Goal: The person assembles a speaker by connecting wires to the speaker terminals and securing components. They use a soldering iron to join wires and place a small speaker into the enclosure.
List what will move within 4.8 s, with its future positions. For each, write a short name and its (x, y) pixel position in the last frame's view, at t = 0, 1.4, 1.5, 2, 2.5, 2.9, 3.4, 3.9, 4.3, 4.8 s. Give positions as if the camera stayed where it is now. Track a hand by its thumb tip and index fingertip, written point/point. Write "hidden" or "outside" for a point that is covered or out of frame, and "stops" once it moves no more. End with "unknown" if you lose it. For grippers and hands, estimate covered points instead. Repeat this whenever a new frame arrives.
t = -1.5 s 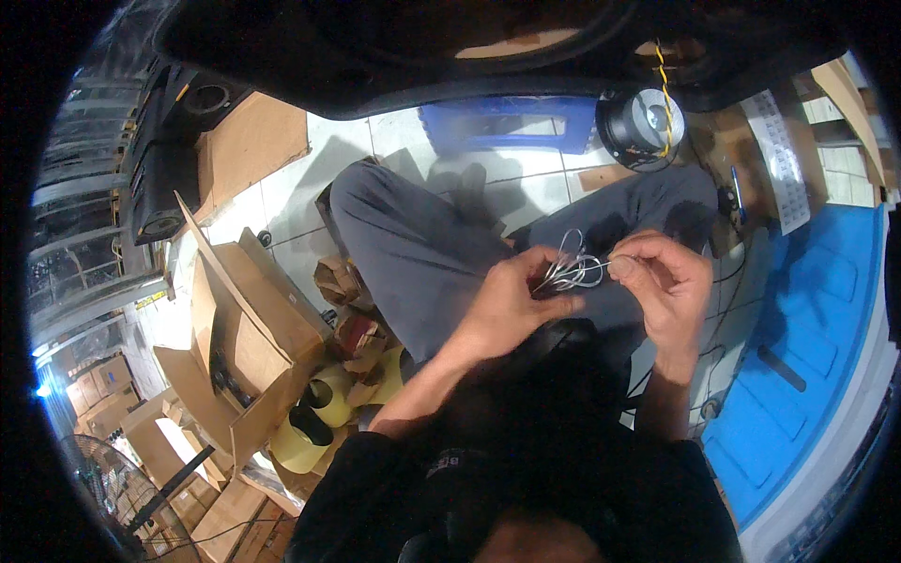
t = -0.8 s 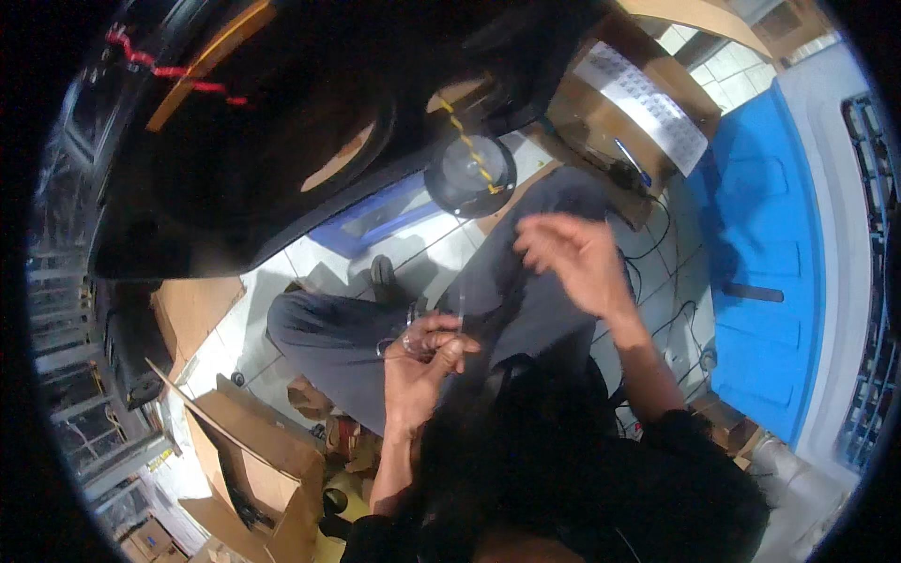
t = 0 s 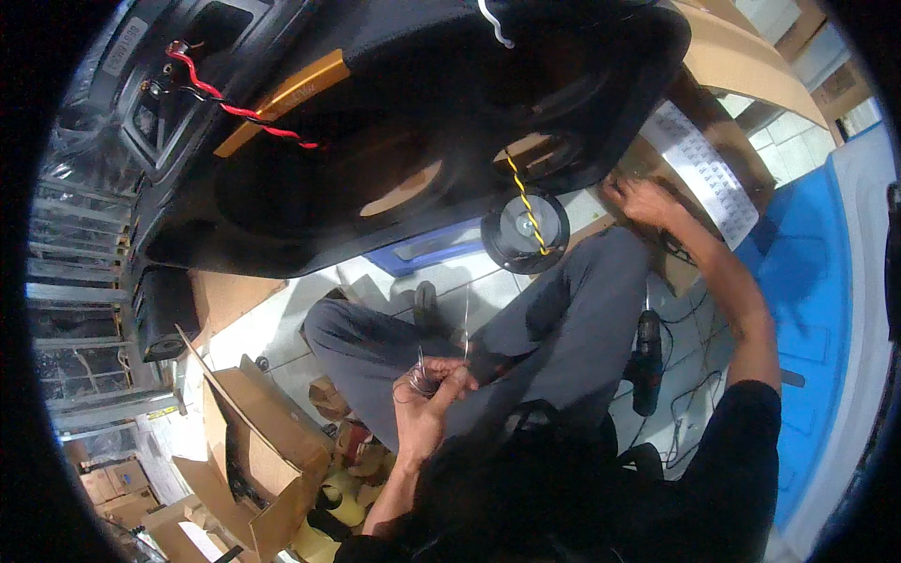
coiled bundle of solder wire: (425, 377) (528, 340) (528, 340) (529, 341) (530, 342) (532, 339) (534, 338) (530, 363) stops
left hand: (462, 370)/(464, 366) (539, 335)/(535, 328) (537, 335)/(535, 328) (540, 338)/(535, 327) (542, 338)/(535, 331) (545, 336)/(539, 329) (548, 335)/(541, 326) (545, 354)/(537, 349) (539, 356)/(531, 348) (536, 350)/(534, 344)
right hand: (623, 202)/(609, 186) (605, 353)/(594, 342) (605, 353)/(594, 342) (606, 351)/(594, 342) (609, 353)/(603, 339) (610, 363)/(615, 331) (612, 357)/(614, 332) (609, 355)/(610, 332) (610, 355)/(614, 333) (614, 359)/(618, 334)

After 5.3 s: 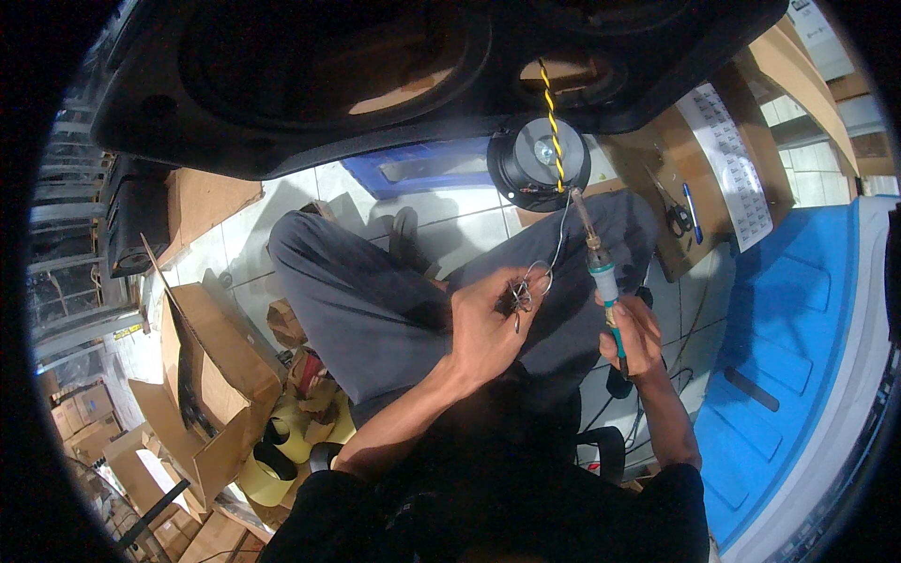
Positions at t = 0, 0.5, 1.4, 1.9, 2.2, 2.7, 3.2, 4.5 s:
coiled bundle of solder wire: (525, 290) (527, 288) (481, 323) (484, 294) (483, 292) (489, 287) (490, 285) (433, 300)
soldering iron with teal handle: (602, 274) (600, 273) (614, 283) (577, 284) (573, 280) (574, 275) (574, 275) (558, 305)
left hand: (534, 287)/(532, 282) (536, 285)/(535, 276) (499, 306)/(499, 294) (493, 281)/(492, 273) (494, 280)/(491, 276) (501, 279)/(495, 275) (502, 277)/(494, 272) (453, 284)/(451, 279)
right hand: (601, 332)/(612, 304) (595, 328)/(606, 302) (601, 338)/(614, 315) (578, 339)/(582, 315) (578, 332)/(579, 309) (575, 330)/(578, 307) (577, 326)/(575, 305) (564, 352)/(559, 335)

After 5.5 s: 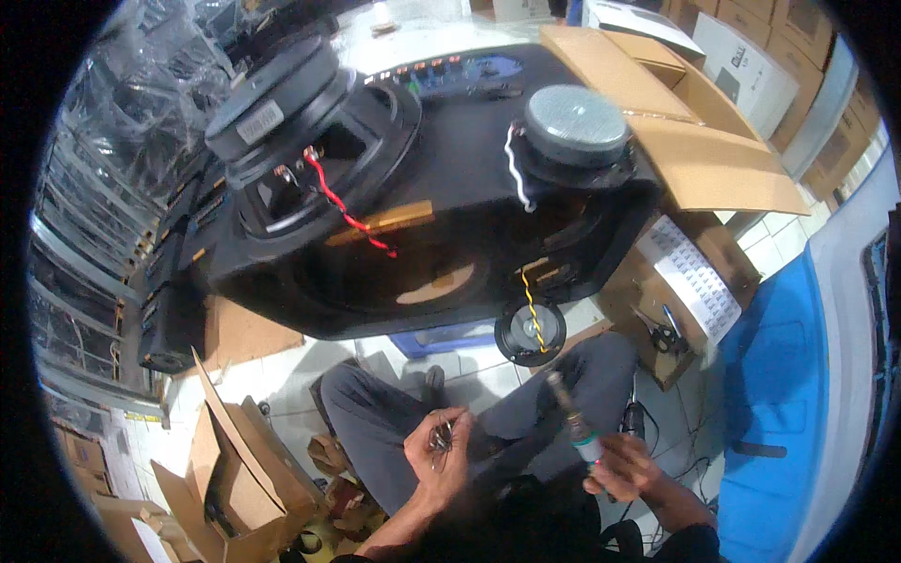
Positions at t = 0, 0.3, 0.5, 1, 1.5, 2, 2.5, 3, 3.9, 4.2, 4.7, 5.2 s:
coiled bundle of solder wire: (442, 438) (450, 422) (488, 374) (553, 285) (575, 239) (566, 228) (574, 227) (558, 219) (543, 201) (546, 202) (551, 202) (556, 201)
soldering iron with teal handle: (584, 438) (720, 342) (733, 288) (742, 219) (704, 241) (682, 242) (674, 243) (671, 247) (682, 244) stops
left hand: (465, 418)/(461, 412) (488, 391)/(488, 376) (528, 345)/(529, 325) (586, 282)/(579, 267) (613, 239)/(610, 248) (616, 225)/(610, 238) (618, 223)/(613, 239) (608, 219)/(604, 231) (600, 212)/(597, 223) stops
right hand: (576, 479)/(585, 464) (691, 434)/(713, 384) (754, 379)/(752, 320) (796, 301)/(775, 242) (759, 312)/(726, 265) (736, 314)/(703, 262) (722, 319)/(694, 266) (683, 333)/(694, 277) (716, 330)/(702, 273) (708, 328)/(704, 274) stops

